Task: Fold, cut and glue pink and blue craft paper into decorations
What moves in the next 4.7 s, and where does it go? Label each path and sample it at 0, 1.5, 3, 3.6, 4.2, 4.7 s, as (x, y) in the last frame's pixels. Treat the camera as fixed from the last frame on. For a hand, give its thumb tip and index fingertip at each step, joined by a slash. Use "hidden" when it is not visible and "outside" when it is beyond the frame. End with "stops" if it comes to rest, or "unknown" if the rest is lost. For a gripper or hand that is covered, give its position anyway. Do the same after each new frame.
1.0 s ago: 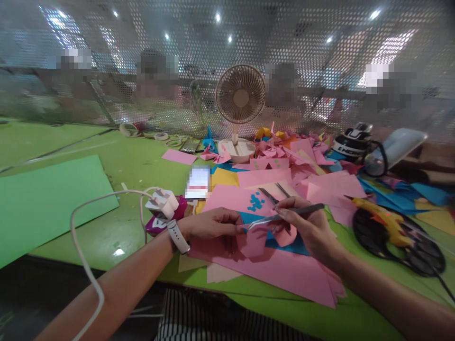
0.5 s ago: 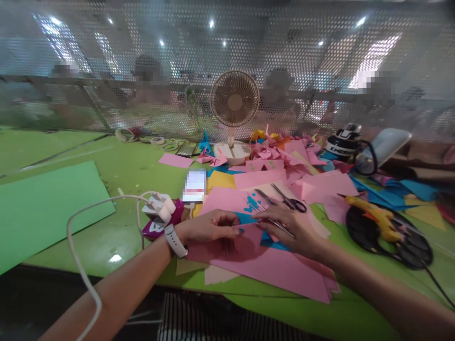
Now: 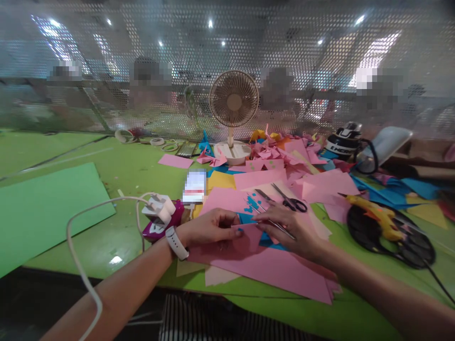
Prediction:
pink notched paper cutout: (253, 234) (260, 230) (262, 223) (259, 221) (259, 225) (260, 225)
metal tweezers: (280, 227) (290, 218) (298, 212) (294, 203) (290, 208) (290, 208)
left hand: (244, 234)/(240, 239) (245, 232)/(241, 232) (245, 223)/(243, 228) (240, 216)/(238, 219) (243, 220)/(242, 225) (243, 221)/(242, 225)
right hand: (262, 226)/(254, 223) (269, 215)/(260, 212) (282, 212)/(270, 197) (285, 204)/(278, 200) (279, 207)/(277, 206) (279, 207)/(277, 204)

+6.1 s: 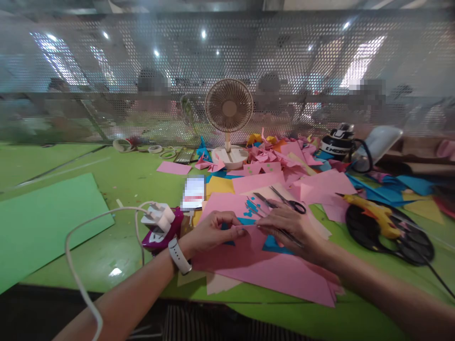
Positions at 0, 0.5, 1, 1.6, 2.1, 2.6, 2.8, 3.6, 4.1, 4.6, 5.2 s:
pink notched paper cutout: (256, 237) (262, 232) (261, 234) (260, 230) (260, 238) (256, 240) (250, 228) (248, 218) stops
metal tweezers: (283, 232) (280, 198) (296, 193) (296, 199) stops
yellow hot glue gun: (376, 214) (376, 214) (376, 214) (378, 209) (385, 202) (392, 194) (356, 194) (292, 225) (280, 238) stops
left hand: (246, 234)/(243, 237) (242, 240)/(241, 235) (241, 242)/(236, 236) (242, 241)/(239, 233) (241, 244)/(237, 230) (236, 249)/(230, 243) (234, 239)/(228, 228) (232, 228)/(225, 218) (233, 230)/(226, 220) (235, 230)/(228, 221) (234, 230)/(228, 223)
right hand: (269, 230)/(256, 228) (282, 210)/(266, 201) (305, 199)/(291, 199) (357, 197)/(368, 204) unknown

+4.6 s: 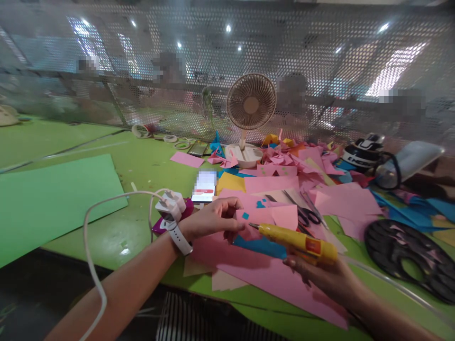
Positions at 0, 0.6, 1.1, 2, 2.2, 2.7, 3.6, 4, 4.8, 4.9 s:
pink notched paper cutout: (265, 219) (265, 218) (265, 218) (264, 218) (264, 217) (263, 217) (262, 218) (264, 218) (268, 240) (268, 240)
yellow hot glue gun: (301, 243) (299, 243) (299, 243) (298, 243) (298, 243) (298, 243) (299, 246) (398, 200) (392, 234) (391, 237)
left hand: (248, 228)/(241, 219) (247, 228)/(241, 220) (248, 230)/(242, 221) (247, 231)/(242, 222) (247, 231)/(242, 222) (248, 231)/(242, 223) (249, 231)/(242, 222) (250, 228)/(240, 217) (247, 247)/(241, 230) (247, 246)/(241, 229)
right hand: (285, 259)/(284, 255) (284, 258)/(284, 253) (283, 258)/(284, 257) (283, 258)/(282, 260) (284, 259)/(282, 261) (283, 258)/(283, 261) (284, 260)/(285, 253) (393, 209)/(350, 204) (392, 231)/(399, 240) (387, 226)/(399, 233)

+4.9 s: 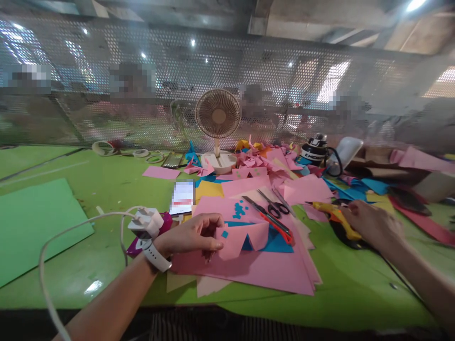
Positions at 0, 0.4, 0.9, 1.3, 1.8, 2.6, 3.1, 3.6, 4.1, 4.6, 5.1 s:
metal tweezers: (281, 199) (281, 199) (284, 200) (283, 184) (286, 183) (264, 191) (263, 192) (270, 189) (270, 189) (261, 214) (261, 214)
left hand: (225, 248)/(220, 233) (225, 247)/(221, 238) (224, 252)/(226, 243) (224, 251)/(230, 242) (225, 249)/(228, 243) (225, 248)/(224, 243) stops
right hand: (337, 207)/(345, 211) (288, 210)/(293, 213) (291, 208)/(286, 202) (286, 183)/(284, 181) (277, 183)/(277, 187) (260, 188)/(260, 192) (259, 189)/(259, 193) (267, 185)/(266, 187) (267, 185)/(267, 186) (259, 211)/(256, 209) (257, 213)/(256, 211)

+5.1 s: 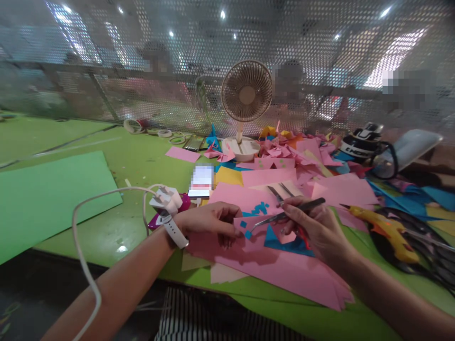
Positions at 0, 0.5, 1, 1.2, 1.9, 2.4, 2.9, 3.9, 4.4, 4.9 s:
pink notched paper cutout: (259, 230) (259, 232) (260, 233) (260, 233) (257, 236) (257, 237) (269, 227) (266, 234) stops
metal tweezers: (291, 211) (290, 212) (289, 212) (289, 212) (287, 226) (289, 229) (301, 212) (305, 195) stops
yellow hot glue gun: (387, 229) (387, 229) (387, 229) (387, 229) (387, 229) (387, 229) (387, 229) (386, 226) (386, 224) (435, 213)
small blue paper square: (248, 235) (248, 237) (248, 237) (248, 237) (247, 238) (251, 232) (255, 225) (251, 238) stops
left hand: (247, 238)/(242, 233) (247, 241)/(243, 235) (247, 242)/(243, 235) (248, 242)/(243, 234) (250, 244)/(249, 238) (252, 241)/(232, 236) (245, 203)/(247, 194) (247, 248)/(244, 238) (246, 249)/(245, 236) (246, 250)/(242, 240)
right hand: (285, 208)/(282, 206) (283, 209)/(280, 207) (283, 209)/(279, 208) (282, 210)/(278, 208) (267, 232)/(260, 222) (266, 235)/(259, 224) (277, 219)/(271, 209) (322, 202)/(307, 198) (379, 229)/(409, 248) (424, 210)/(403, 217)

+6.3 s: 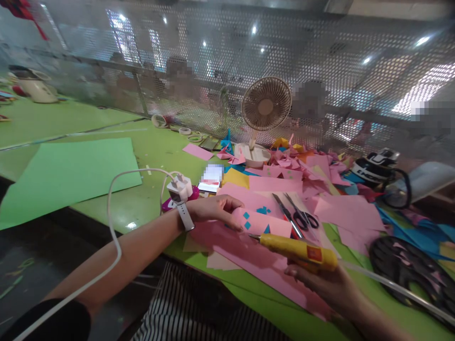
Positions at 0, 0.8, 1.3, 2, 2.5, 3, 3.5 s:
pink notched paper cutout: (261, 225) (260, 226) (259, 225) (258, 223) (260, 232) (261, 236) (260, 235)
yellow hot glue gun: (301, 251) (299, 250) (297, 249) (298, 250) (388, 237) (388, 243) (388, 248)
left hand: (242, 234)/(245, 225) (242, 234)/(245, 227) (242, 234)/(244, 227) (241, 233)/(245, 225) (240, 237)/(243, 231) (238, 240)/(240, 234) (237, 240)/(238, 233)
right hand: (288, 270)/(287, 262) (285, 269)/(281, 256) (286, 270)/(279, 257) (288, 266)/(281, 256) (386, 224)/(372, 228) unknown

